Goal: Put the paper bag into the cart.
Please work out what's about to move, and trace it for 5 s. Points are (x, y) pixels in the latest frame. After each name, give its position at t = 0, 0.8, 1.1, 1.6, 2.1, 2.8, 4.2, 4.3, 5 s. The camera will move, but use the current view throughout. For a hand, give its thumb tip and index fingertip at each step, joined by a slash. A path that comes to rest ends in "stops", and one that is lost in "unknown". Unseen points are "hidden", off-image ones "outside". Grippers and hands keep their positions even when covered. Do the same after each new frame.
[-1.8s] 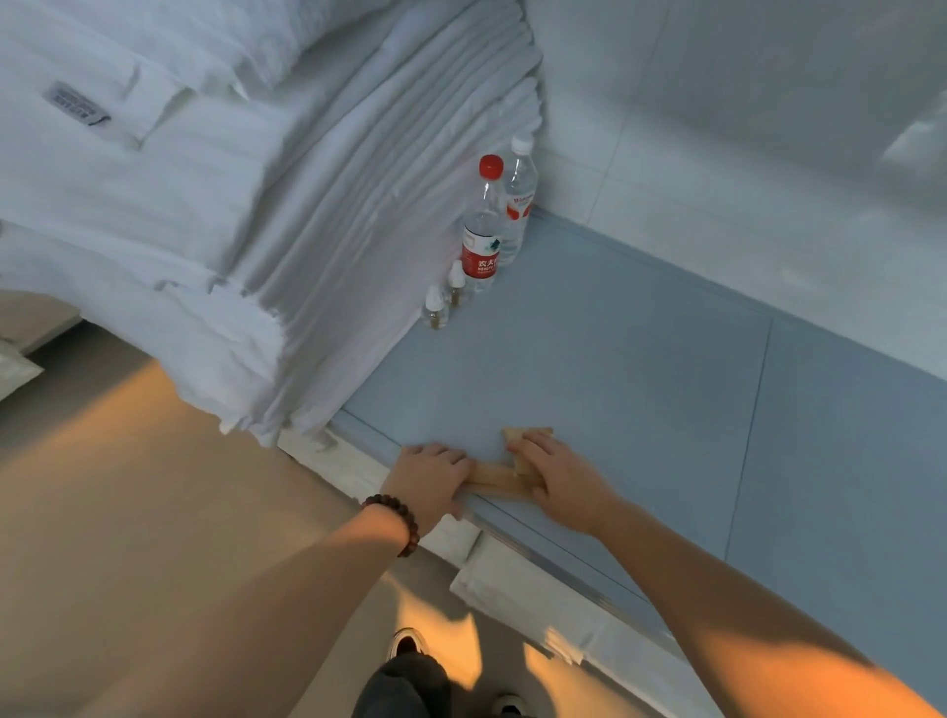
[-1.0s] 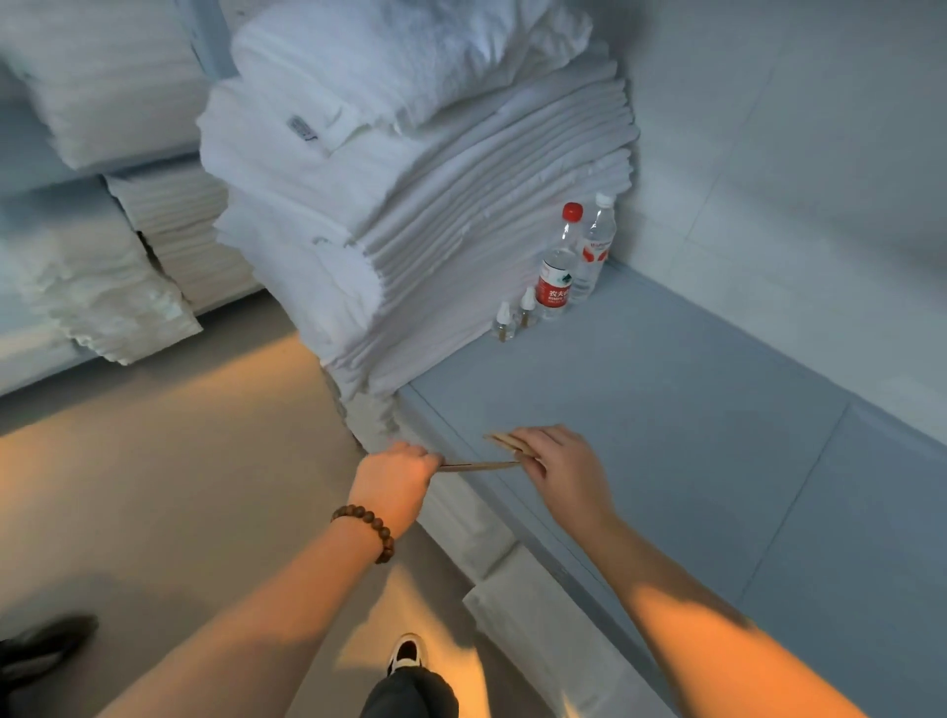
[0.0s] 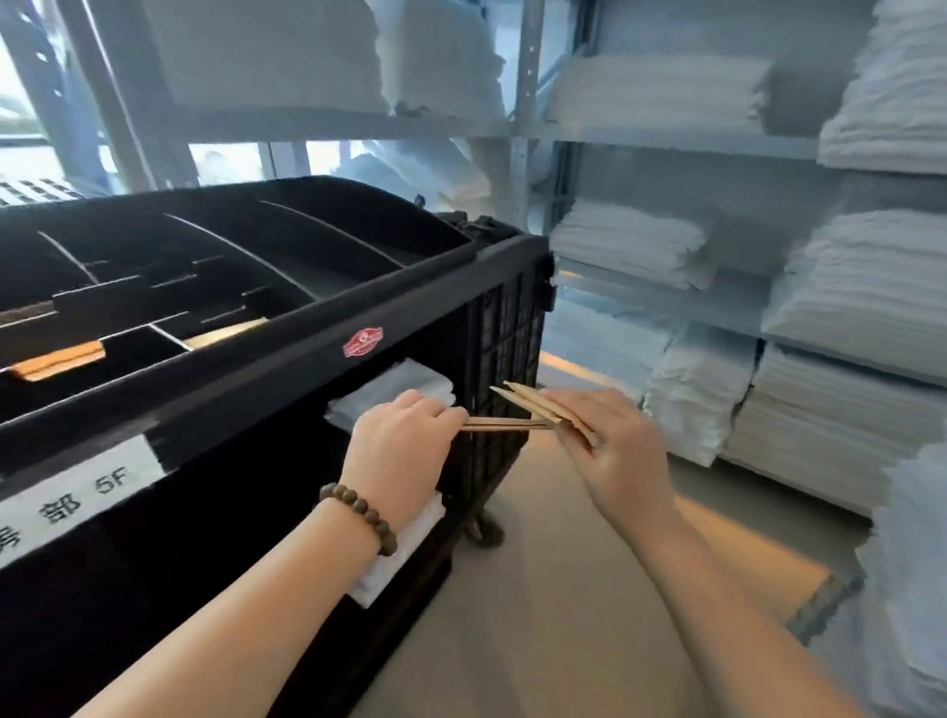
long narrow brown paper packets: (485, 423) (192, 328) (135, 327) (100, 355) (110, 379) (67, 388) stops
square brown paper bags: (545, 407) (213, 265) (191, 245) (155, 229) (146, 249) (139, 263) (58, 349) (61, 352) (75, 387)
left hand: (448, 426)/(468, 414) (116, 337)/(122, 319) (61, 320)/(80, 315) (24, 323)/(62, 314) (25, 352)/(74, 340) (97, 327)/(58, 273) (35, 354)/(58, 345) (32, 356)/(60, 349) (27, 394)/(78, 371)
right hand: (558, 422)/(543, 390) (243, 281)/(226, 258) (215, 262)/(197, 241) (175, 247)/(152, 229) (167, 263)/(144, 249) (158, 276)/(131, 264) (78, 353)/(65, 358) (81, 357)/(69, 362) (95, 390)/(63, 387)

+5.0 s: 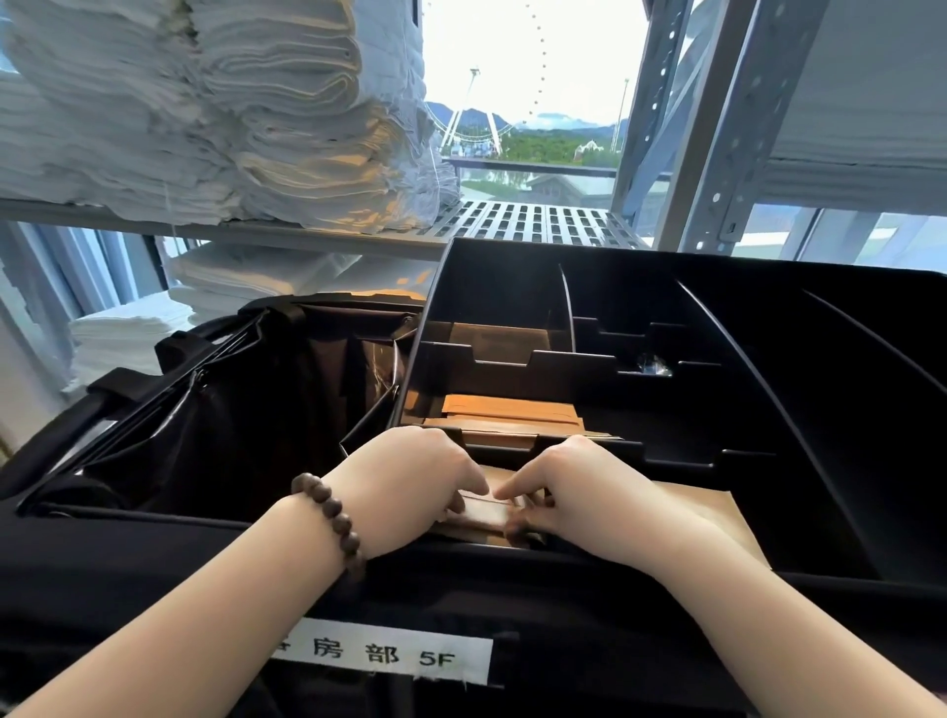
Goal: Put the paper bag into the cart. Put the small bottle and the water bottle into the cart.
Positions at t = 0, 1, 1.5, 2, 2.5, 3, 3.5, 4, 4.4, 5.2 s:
left hand: (453, 478)/(503, 469) (791, 524)/(771, 464) outside unknown
right hand: (500, 511)/(481, 484) (811, 515)/(820, 460) outside unknown

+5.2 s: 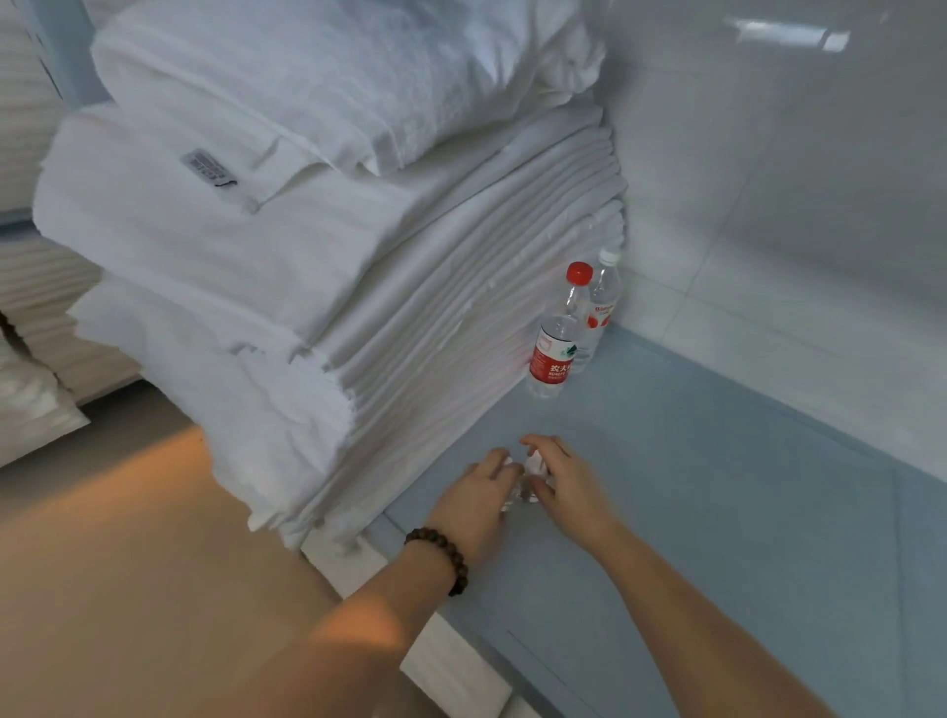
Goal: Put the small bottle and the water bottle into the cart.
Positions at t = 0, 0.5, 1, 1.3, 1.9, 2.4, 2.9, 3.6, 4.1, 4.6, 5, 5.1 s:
small clear bottle with white cap: (509, 477) (501, 568) (490, 563) (465, 531) (24, 715) hidden hidden hidden hidden hidden hidden hidden
small clear bottle with white cap: (536, 472) (537, 571) (535, 570) (529, 535) (244, 589) hidden hidden hidden hidden hidden hidden hidden
left hand: (497, 498)/(520, 464) (499, 588)/(515, 520) (502, 580)/(491, 519) (491, 555)/(466, 512) outside/(18, 673) unknown
right hand: (534, 481)/(521, 442) (525, 592)/(534, 520) (517, 590)/(534, 555) (503, 567)/(522, 519) outside/(178, 598) unknown

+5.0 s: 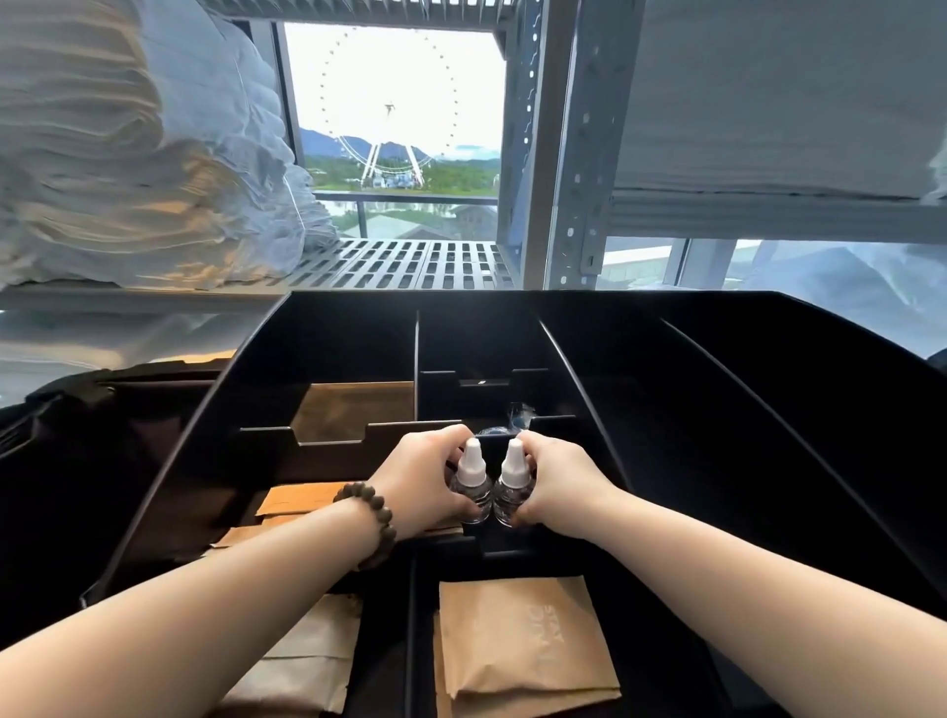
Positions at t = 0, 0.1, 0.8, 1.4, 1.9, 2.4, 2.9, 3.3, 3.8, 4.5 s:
small clear bottle with white cap: (471, 483) (471, 482) (470, 487) (509, 464) (516, 467) (517, 470) (517, 470) (517, 470) hidden hidden
small clear bottle with white cap: (513, 484) (516, 486) (516, 489) (552, 466) (558, 467) (561, 469) (561, 469) (561, 469) hidden hidden
left hand: (483, 514)/(477, 463) (484, 514)/(480, 456) (486, 443)/(492, 440) (517, 422)/(519, 420) (529, 430)/(531, 429) (520, 399)/(526, 390) (658, 431)/(646, 398) outside outside unknown
right hand: (512, 516)/(520, 475) (513, 520)/(512, 467) (518, 452)/(506, 454) (558, 430)/(545, 433) (565, 426)/(546, 427) (578, 432)/(567, 407) (713, 433)/(706, 404) outside outside unknown

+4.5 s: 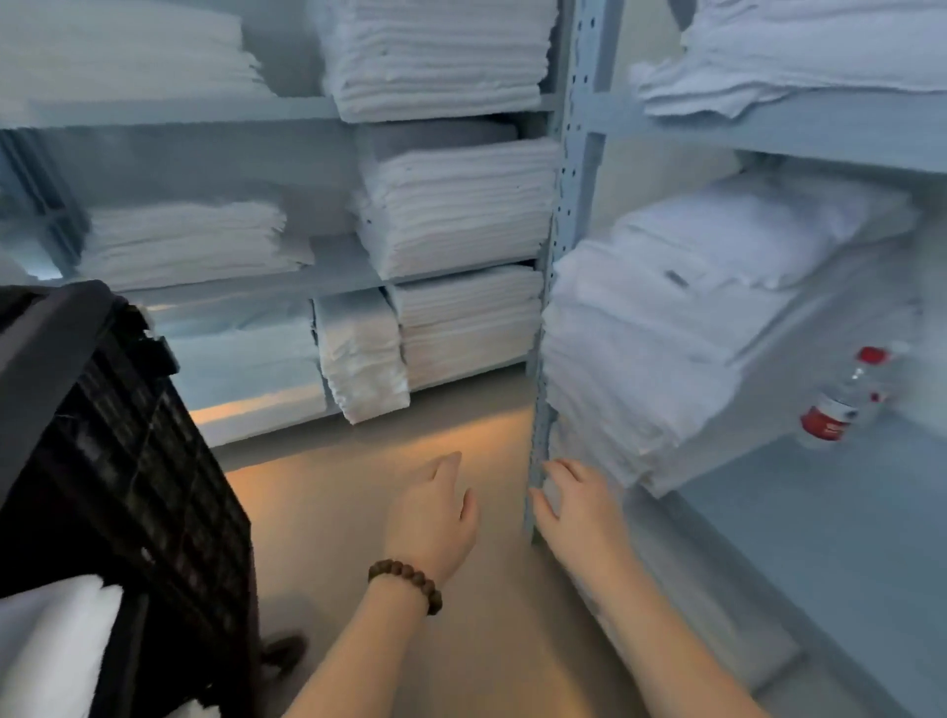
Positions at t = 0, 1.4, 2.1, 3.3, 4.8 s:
water bottle with red cap: (839, 401) (839, 401) (849, 404) (911, 401) (306, 479)
left hand: (470, 484)/(457, 444) (876, 450)/(861, 418) (836, 448)/(822, 404) (885, 461)/(861, 428) (367, 593)/(312, 562)
right hand: (535, 489)/(543, 464) (919, 469)/(928, 449) (835, 402)/(874, 387) (916, 389)/outside (309, 521)/(317, 418)

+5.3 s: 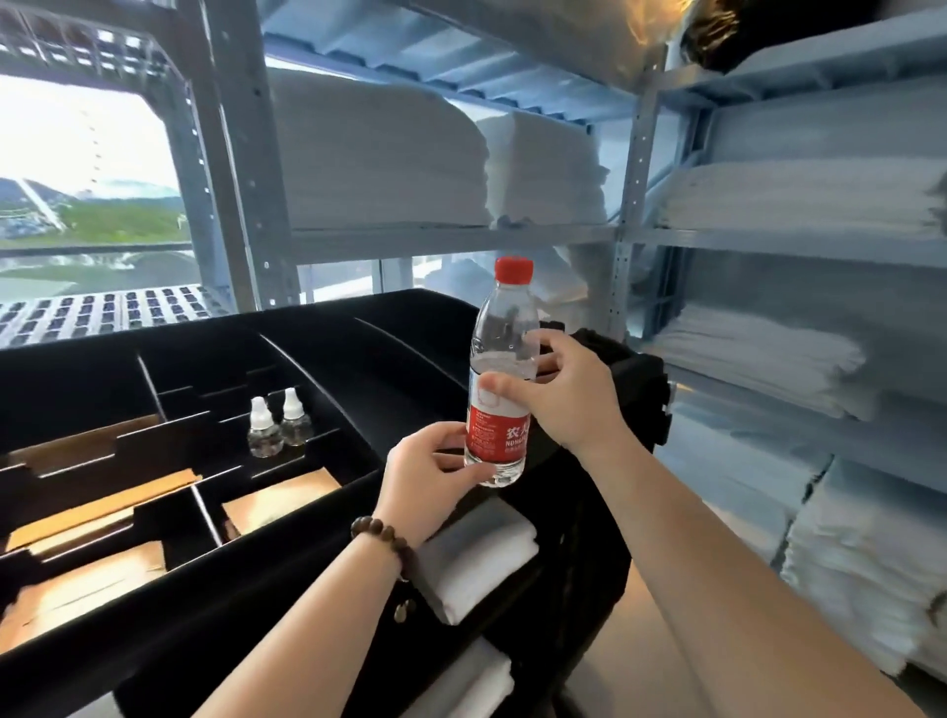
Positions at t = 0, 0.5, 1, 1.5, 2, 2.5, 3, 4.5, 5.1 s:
water bottle with red cap: (502, 376) (447, 303) (391, 321) (383, 331) (385, 336) (393, 334) (390, 328) (436, 320) hidden
left hand: (496, 467)/(484, 430) (442, 375)/(425, 354) (391, 377)/(373, 368) (390, 375)/(370, 374) (390, 380)/(374, 378) (383, 355)/(354, 350) (375, 333)/(359, 325) (631, 315)/(615, 296) (747, 475)/(736, 447)
right hand: (483, 371)/(513, 338) (431, 303)/(443, 281) (377, 324)/(384, 307) (372, 336)/(377, 316) (374, 342)/(378, 322) (380, 334)/(381, 311) (373, 316)/(374, 299) (653, 320)/(655, 307) (795, 499)/(812, 485)

